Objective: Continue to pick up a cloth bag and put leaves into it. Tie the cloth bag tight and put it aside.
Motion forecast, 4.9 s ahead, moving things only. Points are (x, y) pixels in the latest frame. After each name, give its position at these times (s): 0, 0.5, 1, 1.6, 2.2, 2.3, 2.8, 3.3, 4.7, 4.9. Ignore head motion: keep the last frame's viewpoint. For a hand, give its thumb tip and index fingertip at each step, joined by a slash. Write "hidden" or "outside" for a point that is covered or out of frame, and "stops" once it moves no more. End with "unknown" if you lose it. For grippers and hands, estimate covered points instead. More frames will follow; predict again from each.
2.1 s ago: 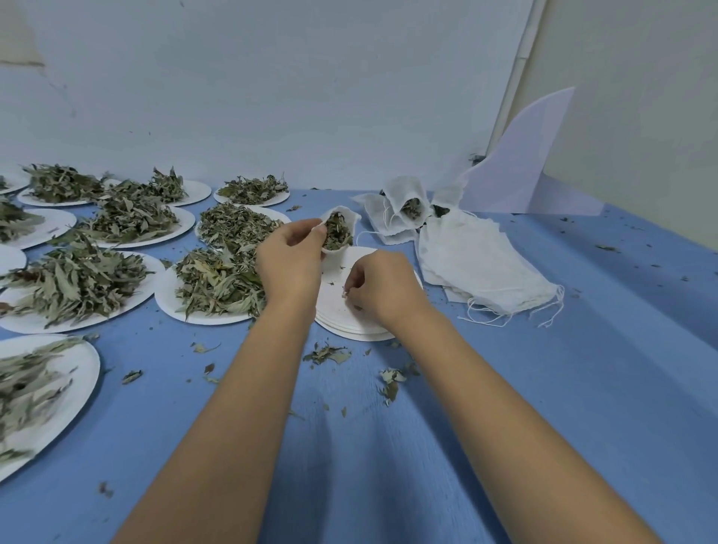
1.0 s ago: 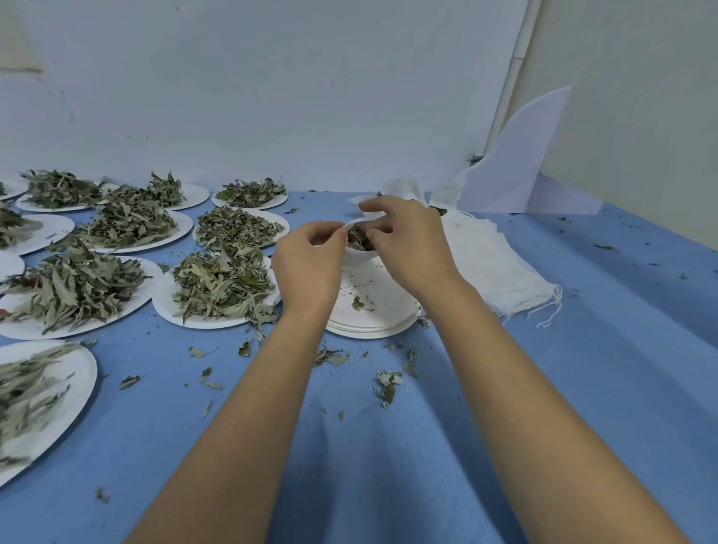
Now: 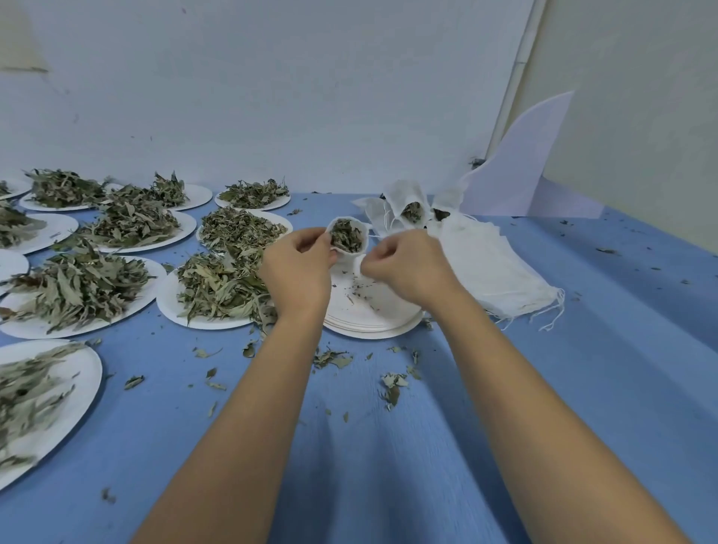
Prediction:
white cloth drawstring bag: (348, 239) (353, 243) (354, 240) (376, 252) (352, 244) (354, 241) (387, 183) (433, 189) stops
left hand: (323, 234)/(324, 229) (335, 227)/(339, 227) (344, 228)/(352, 227) (378, 245)/(374, 245) (334, 238)/(329, 240) (327, 247)/(318, 238) (364, 178)/(370, 167) (413, 195)/(416, 176) (364, 221)/(378, 229) (328, 209)/(340, 210)
right hand: (365, 265)/(365, 272) (377, 233)/(351, 228) (346, 248)/(350, 230) (383, 244)/(384, 243) (355, 242)/(363, 228) (369, 240)/(367, 223) (415, 186)/(396, 177) (449, 204)/(436, 209) (408, 251)/(390, 224) (419, 253)/(405, 213)

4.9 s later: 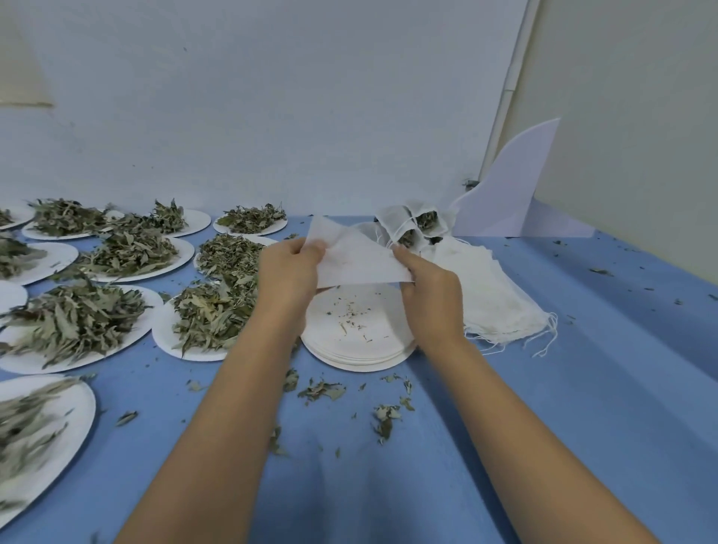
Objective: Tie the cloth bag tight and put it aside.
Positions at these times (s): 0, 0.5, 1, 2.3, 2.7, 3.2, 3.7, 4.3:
white cloth drawstring bag: (353, 257) (304, 243) (310, 242) (339, 265) (340, 261) (338, 275) (328, 274) (337, 272)
left hand: (320, 241)/(332, 243) (256, 230)/(266, 225) (258, 228)/(268, 221) (314, 271)/(315, 241) (318, 276)/(332, 262) (284, 259)/(292, 254) (302, 265)/(307, 252) (310, 267)/(326, 244)
right hand: (411, 281)/(396, 242) (405, 255)/(384, 271) (408, 256)/(389, 259) (364, 260)/(355, 249) (345, 262)/(323, 253) (360, 270)/(352, 259) (363, 273)/(342, 274) (332, 288)/(330, 250)

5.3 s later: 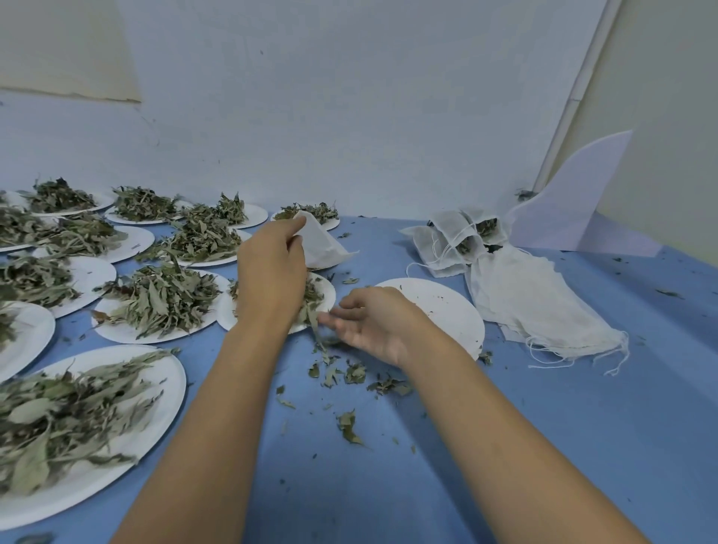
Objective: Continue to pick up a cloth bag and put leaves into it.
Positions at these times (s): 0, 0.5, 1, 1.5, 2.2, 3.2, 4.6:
white cloth drawstring bag: (320, 243) (318, 240) (362, 219) (384, 235) (381, 242) (359, 249) (337, 233)
white paper plate: (312, 301) (299, 299) (379, 281) (437, 303) (423, 314) (414, 321) (414, 321)
bunch of dried leaves: (310, 297) (297, 293) (380, 271) (437, 296) (424, 305) (396, 303) (405, 308)
left hand: (290, 235)/(297, 214) (285, 231)/(290, 208) (333, 206)/(335, 181) (354, 224)/(357, 200) (349, 230)/(353, 210) (331, 233)/(335, 215) (302, 226)/(294, 207)
right hand: (342, 310)/(335, 300) (315, 303)/(319, 305) (416, 288)/(423, 285) (474, 296)/(485, 316) (462, 313)/(459, 290) (359, 330)/(360, 275) (378, 281)/(392, 257)

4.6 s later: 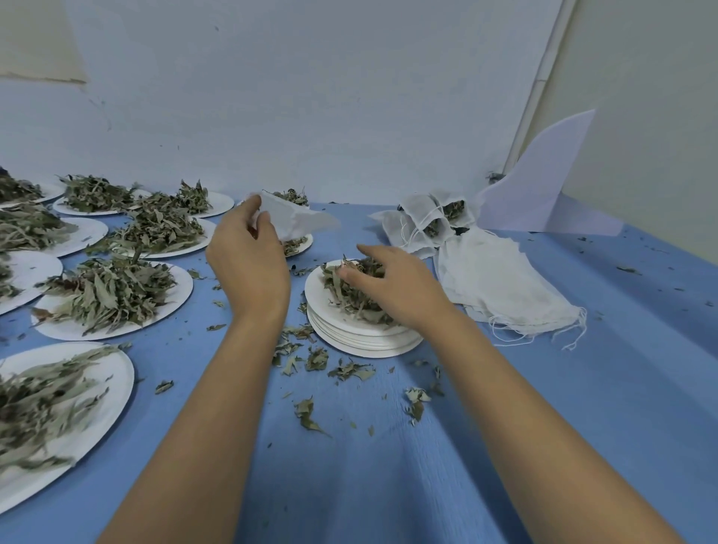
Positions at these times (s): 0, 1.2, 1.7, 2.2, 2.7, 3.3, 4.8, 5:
white cloth drawstring bag: (294, 218) (326, 235) (318, 234) (320, 235) (326, 231) (326, 239) (331, 228) (339, 226)
bunch of dried leaves: (355, 290) (376, 273) (355, 288) (352, 284) (371, 281) (365, 279) (378, 286) (384, 287)
left hand: (255, 211)/(248, 191) (303, 241)/(297, 210) (292, 240)/(288, 208) (293, 240)/(290, 209) (304, 245)/(295, 207) (319, 258)/(310, 216) (356, 273)/(379, 231) (373, 269)/(393, 234)
right hand: (339, 266)/(355, 242) (385, 252)/(391, 242) (346, 274)/(344, 256) (346, 281)/(354, 270) (378, 245)/(379, 232) (360, 250)/(358, 232) (394, 260)/(372, 244) (397, 261)/(374, 245)

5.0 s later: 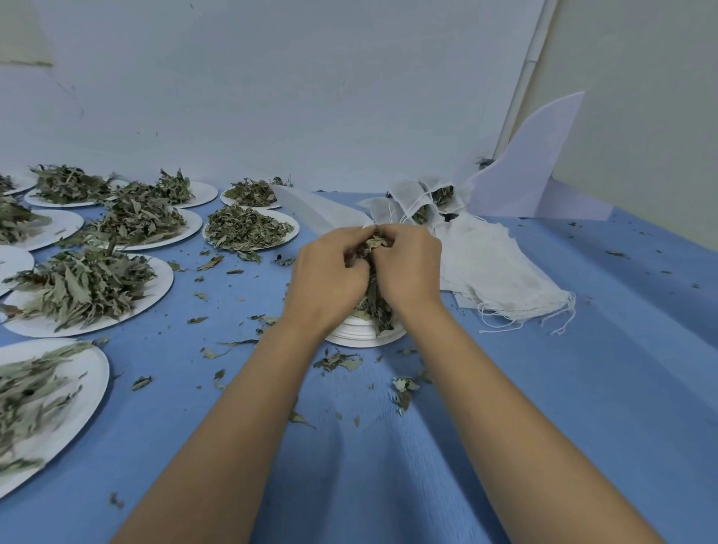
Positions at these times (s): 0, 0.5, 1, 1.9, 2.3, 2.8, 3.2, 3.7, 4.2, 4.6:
white cloth drawstring bag: (322, 212) (286, 223) (271, 214) (324, 222) (346, 226) (337, 226) (351, 233) (341, 219) (337, 214) (337, 222)
bunch of dried leaves: (371, 275) (352, 281) (347, 280) (352, 276) (357, 278) (355, 279) (358, 285) (358, 285) (349, 280) (352, 273)
left hand: (358, 257)/(378, 220) (360, 250)/(352, 233) (340, 239)/(329, 226) (339, 236)/(336, 218) (347, 238)/(345, 224) (332, 219)/(330, 221) (337, 224)/(337, 228) (322, 217)/(318, 215) (317, 209)/(312, 211) (317, 210)/(310, 209)
right hand: (384, 248)/(360, 232) (360, 251)/(347, 244) (331, 252)/(331, 223) (344, 230)/(345, 223) (354, 231)/(368, 205) (359, 226)/(352, 216) (353, 239)/(362, 218) (351, 265)/(362, 259) (351, 304)/(351, 265) (357, 270)/(359, 248)

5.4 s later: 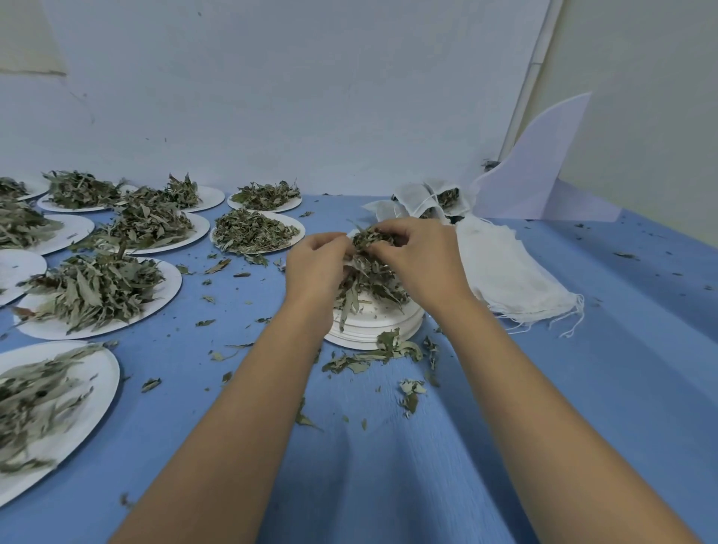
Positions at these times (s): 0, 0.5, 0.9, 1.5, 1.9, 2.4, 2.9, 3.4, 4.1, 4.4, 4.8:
white cloth drawstring bag: (351, 238) (297, 237) (286, 239) (282, 243) (305, 230) (354, 221) (326, 223) (330, 224) (352, 217) (362, 215) (366, 219)
bunch of dried leaves: (367, 269) (364, 281) (359, 280) (364, 274) (368, 274) (362, 287) (357, 284) (355, 279) (371, 289) stops
left hand: (348, 247)/(350, 239) (370, 248)/(358, 237) (357, 249)/(345, 235) (349, 240)/(347, 221) (357, 240)/(362, 224) (347, 247)/(353, 232) (334, 244)/(327, 232) (327, 226)/(316, 223) (347, 230)/(355, 223) (366, 249)/(367, 228) (349, 236)/(352, 224)
right hand: (371, 239)/(365, 227) (374, 245)/(360, 237) (359, 252)/(344, 236) (366, 237)/(363, 223) (364, 232)/(377, 216) (364, 247)/(369, 240) (347, 243)/(352, 231) (373, 229)/(379, 205) (366, 242)/(379, 208) (373, 241)/(385, 234) (365, 241)/(381, 247)

